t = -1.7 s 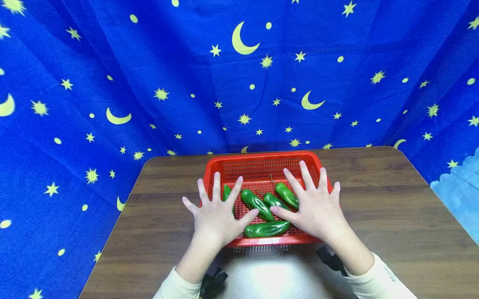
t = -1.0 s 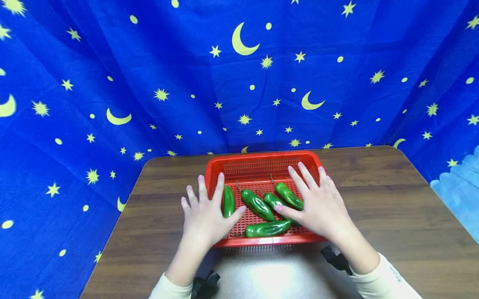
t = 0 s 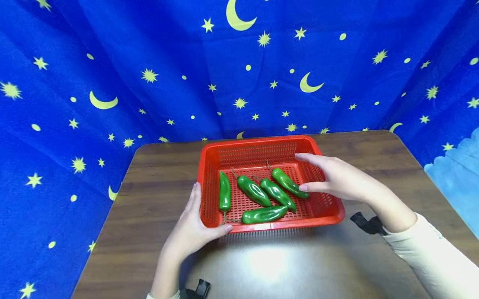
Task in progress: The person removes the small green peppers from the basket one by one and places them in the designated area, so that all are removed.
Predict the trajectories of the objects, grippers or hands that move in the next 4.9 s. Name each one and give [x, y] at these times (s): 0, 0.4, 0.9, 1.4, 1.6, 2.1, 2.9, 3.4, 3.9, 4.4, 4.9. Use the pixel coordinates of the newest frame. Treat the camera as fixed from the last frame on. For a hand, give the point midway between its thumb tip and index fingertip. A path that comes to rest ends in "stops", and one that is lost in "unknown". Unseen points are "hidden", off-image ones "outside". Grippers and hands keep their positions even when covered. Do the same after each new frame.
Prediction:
green pepper: [287, 183] [287, 183] [287, 183] [283, 183] [282, 182] [281, 166] [307, 154] [344, 150] [361, 160] [364, 173] [364, 180]
right hand: [295, 173] [287, 181] [282, 185] [276, 186] [275, 186] [272, 169] [296, 157] [331, 154] [348, 162] [349, 174] [348, 181]

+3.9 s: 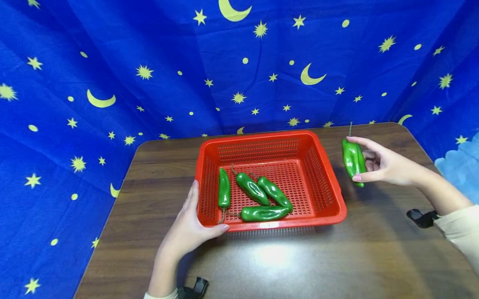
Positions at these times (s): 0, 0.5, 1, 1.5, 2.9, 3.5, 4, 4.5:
green pepper: [354, 160] [359, 173] [359, 181] [350, 181] stops
right hand: [350, 158] [352, 171] [352, 178] [354, 173] [296, 142] [273, 166] [269, 186] [267, 193]

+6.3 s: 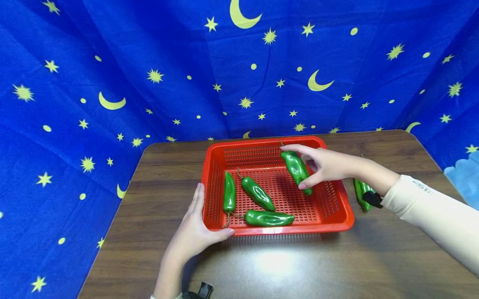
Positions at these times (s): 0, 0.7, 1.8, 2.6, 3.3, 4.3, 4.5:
green pepper: [297, 170] [352, 164] [400, 175] [388, 187] [380, 188] stops
right hand: [289, 167] [343, 159] [387, 170] [379, 183] [382, 168] [311, 142] [294, 146]

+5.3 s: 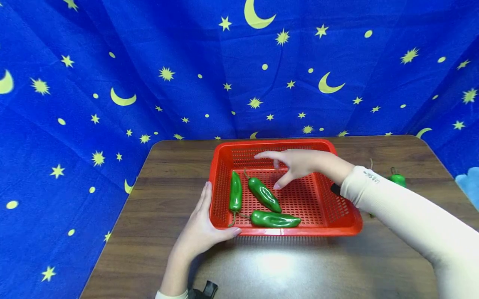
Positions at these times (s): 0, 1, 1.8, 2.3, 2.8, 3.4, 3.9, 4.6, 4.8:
green pepper: [264, 194] [263, 195] [263, 194] [269, 173] [309, 164] [362, 158] [366, 163] [359, 183] [357, 182]
right hand: [263, 173] [256, 198] [257, 196] [262, 175] [298, 164] [350, 157] [356, 160] [347, 181] [348, 181]

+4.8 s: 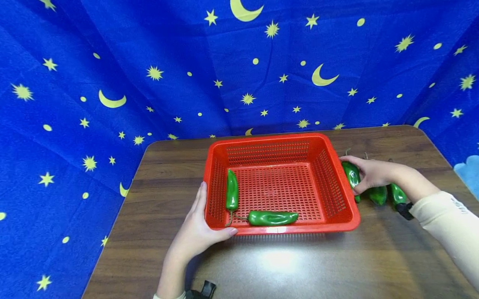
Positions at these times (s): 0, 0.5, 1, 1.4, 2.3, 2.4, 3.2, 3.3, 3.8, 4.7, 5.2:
green pepper: [232, 191] [232, 191] [232, 191] [232, 191] [232, 191] [232, 191] [226, 192] [226, 192] [236, 181] [274, 156] [341, 161]
right hand: [345, 176] [348, 161] [307, 136] [267, 148] [221, 185] [221, 186] [218, 187] [218, 187] [230, 179] [265, 153] [336, 155]

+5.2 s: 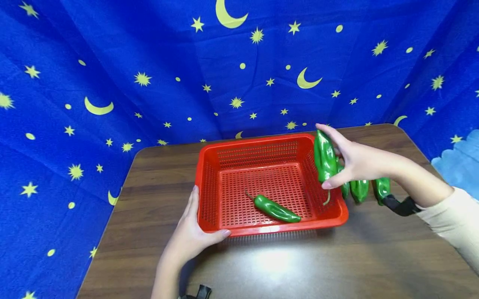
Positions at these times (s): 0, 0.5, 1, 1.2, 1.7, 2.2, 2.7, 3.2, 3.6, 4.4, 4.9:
green pepper: [326, 159] [368, 189] [366, 212] [367, 213] [366, 221] [366, 226] stops
right hand: [321, 153] [367, 184] [361, 207] [362, 208] [363, 217] [367, 196] [328, 158] [279, 180] [271, 202] [268, 211] [266, 207]

